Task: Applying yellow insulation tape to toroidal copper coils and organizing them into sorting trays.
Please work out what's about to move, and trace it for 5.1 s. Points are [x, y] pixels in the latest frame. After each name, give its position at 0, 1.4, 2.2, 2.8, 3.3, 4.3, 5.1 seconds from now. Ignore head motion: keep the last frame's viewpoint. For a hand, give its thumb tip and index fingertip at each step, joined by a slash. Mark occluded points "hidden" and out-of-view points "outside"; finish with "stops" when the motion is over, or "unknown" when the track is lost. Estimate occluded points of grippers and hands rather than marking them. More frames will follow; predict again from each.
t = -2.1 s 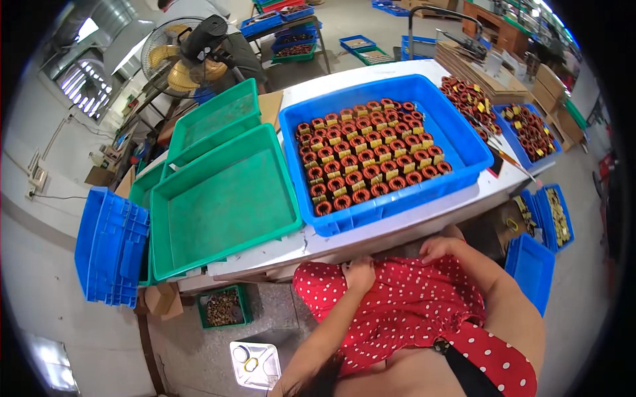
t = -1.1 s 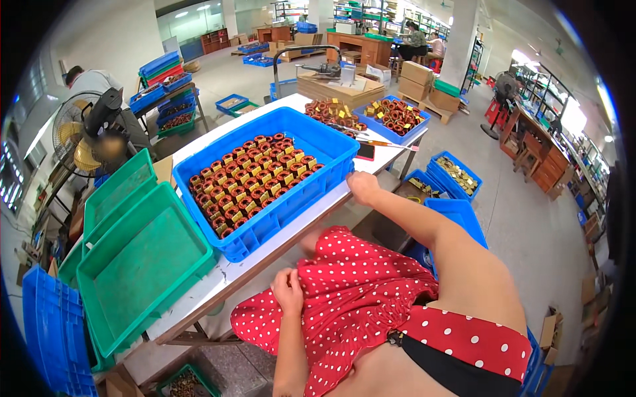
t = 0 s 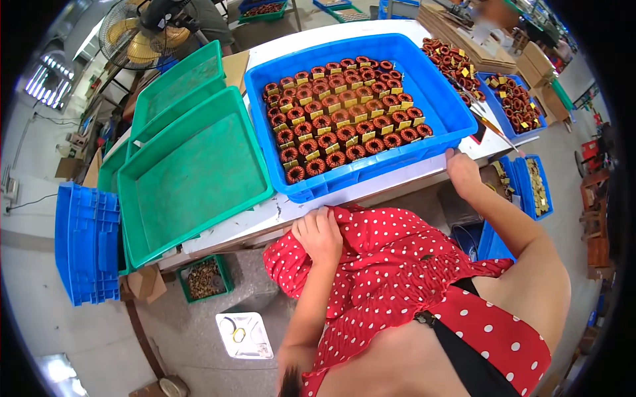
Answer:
copper toroidal coil with yellow base: [363, 62] [363, 62] [372, 55] [350, 71] [353, 81] [351, 90] [356, 93]
left hand: [331, 215]/[326, 208] [259, 160]/[240, 152] [266, 167]/[240, 152] [339, 86]/[331, 82] [343, 93]/[333, 88] [349, 103]/[338, 93] [339, 93]/[335, 97]
right hand: [452, 160]/[453, 156] [366, 69]/[366, 61] [363, 57]/[364, 50] [355, 83]/[345, 74] [366, 101]/[358, 77] [367, 102]/[351, 82] [371, 116]/[371, 87]

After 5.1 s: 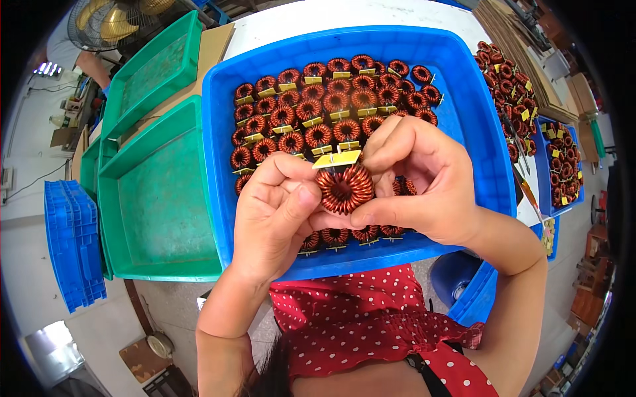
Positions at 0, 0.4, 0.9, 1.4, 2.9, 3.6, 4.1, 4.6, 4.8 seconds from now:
left hand: [311, 185]/[310, 169] [340, 213]/[341, 154] [316, 194]/[329, 170] [304, 194]/[330, 180] [298, 187]/[305, 160] [339, 217]/[325, 162] [345, 210]/[323, 160] [359, 204]/[338, 172] [350, 198]/[336, 163]
right hand: [361, 223]/[378, 172] [351, 227]/[357, 180] [352, 205]/[349, 161] [362, 205]/[354, 165] [362, 221]/[363, 172] [355, 234]/[369, 196] [368, 177]/[357, 166] [378, 178]/[384, 176] [385, 153]/[387, 154]

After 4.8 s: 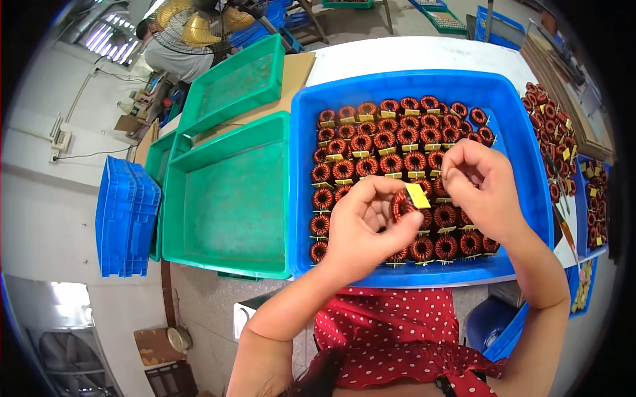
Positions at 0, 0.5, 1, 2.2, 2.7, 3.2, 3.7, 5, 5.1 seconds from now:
copper toroidal coil with yellow base: [408, 204] [404, 187] [412, 201] [410, 198] [412, 201] [410, 208] [412, 207] [422, 220] [428, 219]
left hand: [413, 216]/[406, 185] [372, 176]/[402, 171] [392, 200]/[394, 176] [376, 196]/[385, 184] [384, 196]/[397, 185] [403, 229]/[416, 187] [384, 194]/[419, 191] [406, 193]/[421, 211] [409, 198]/[422, 209]
right hand: [445, 180]/[447, 181] [429, 207]/[419, 169] [424, 231]/[431, 194] [431, 226]/[428, 184] [423, 239]/[432, 201] [427, 232]/[432, 210] [453, 178]/[437, 175] [438, 194]/[436, 196] [441, 183]/[439, 191]

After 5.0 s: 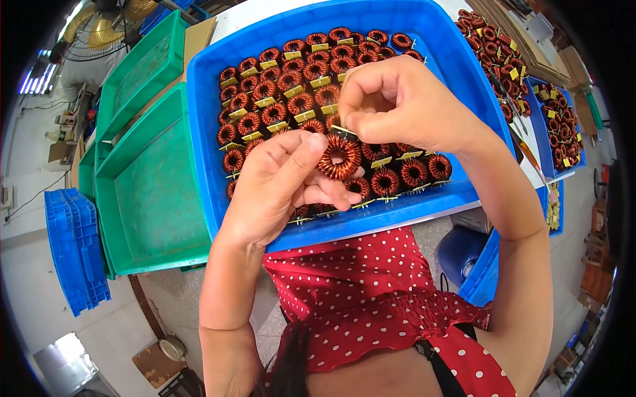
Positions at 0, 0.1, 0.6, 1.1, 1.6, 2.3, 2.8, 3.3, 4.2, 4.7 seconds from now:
copper toroidal coil with yellow base: [339, 156] [345, 152] [337, 145] [169, 101] [198, 113] [164, 128] hidden hidden hidden hidden
copper toroidal coil with yellow base: hidden hidden hidden hidden [380, 56] [339, 71] [337, 106] [337, 127] [339, 113] [338, 122]
left hand: [312, 129]/[341, 147] [316, 133]/[341, 144] [307, 133]/[334, 127] [165, 98]/[180, 95] [196, 110]/[194, 114] [272, 88]/[267, 70] [305, 105]/[306, 106] [306, 118]/[304, 103] [271, 108]/[280, 103] [303, 118]/[297, 100]
right hand: [357, 123]/[354, 125] [357, 109]/[357, 119] [348, 66]/[370, 106] [386, 43]/[380, 32] [377, 52]/[378, 35] [354, 74]/[348, 58] [362, 110]/[355, 96] [349, 139]/[362, 112] [370, 101]/[354, 106] [366, 114]/[353, 112]

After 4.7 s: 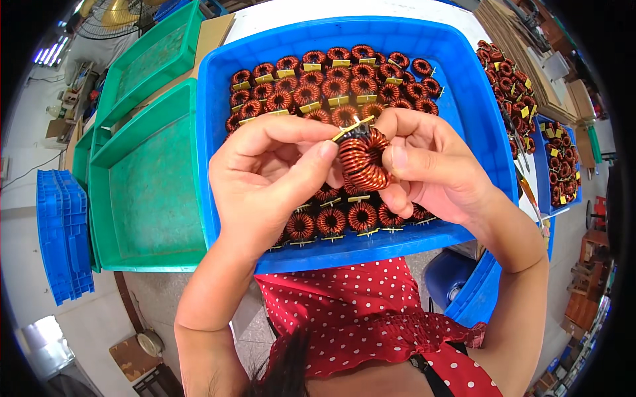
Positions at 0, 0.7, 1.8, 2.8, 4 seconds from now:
copper toroidal coil with yellow base: [365, 156] [367, 143] [362, 169] [356, 170] [364, 164]
left hand: [329, 146]/[325, 125] [326, 133]/[322, 126] [329, 150]/[329, 133] [372, 217]/[373, 131] [334, 161]/[358, 129]
right hand: [396, 153]/[379, 146] [397, 142]/[378, 136] [381, 178]/[380, 152] [362, 211]/[382, 185] [369, 212]/[388, 145]

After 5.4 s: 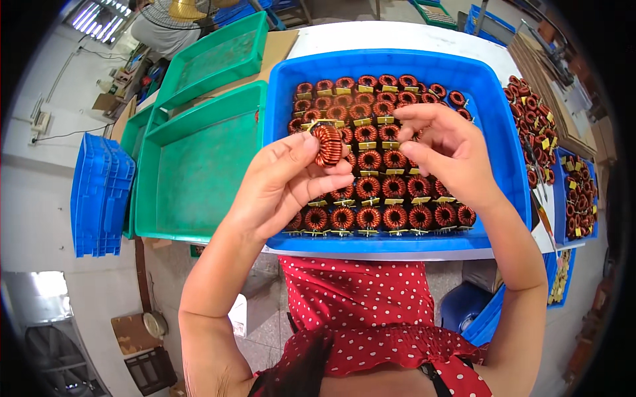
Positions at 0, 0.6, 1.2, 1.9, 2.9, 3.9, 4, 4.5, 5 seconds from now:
copper toroidal coil with yellow base: [325, 142] [246, 90] [251, 117] stops
copper toroidal coil with yellow base: hidden hidden hidden hidden [403, 138] [408, 158] [407, 157] [401, 147] [226, 117]
left hand: [309, 134]/[335, 139] [246, 96]/[252, 89] [248, 117]/[242, 118] [370, 101]/[379, 91] [401, 152]/[386, 137] [382, 142]/[408, 146] [380, 139]/[408, 150] [388, 139]/[399, 130] [226, 117]/[219, 120]
right hand: [406, 148]/[399, 123] [413, 134]/[409, 128] [404, 140]/[403, 144] [448, 91]/[447, 103] [427, 152]/[413, 122] [423, 178]/[430, 129] [422, 172]/[425, 132] [437, 137]/[434, 121] [431, 111]/[430, 120]

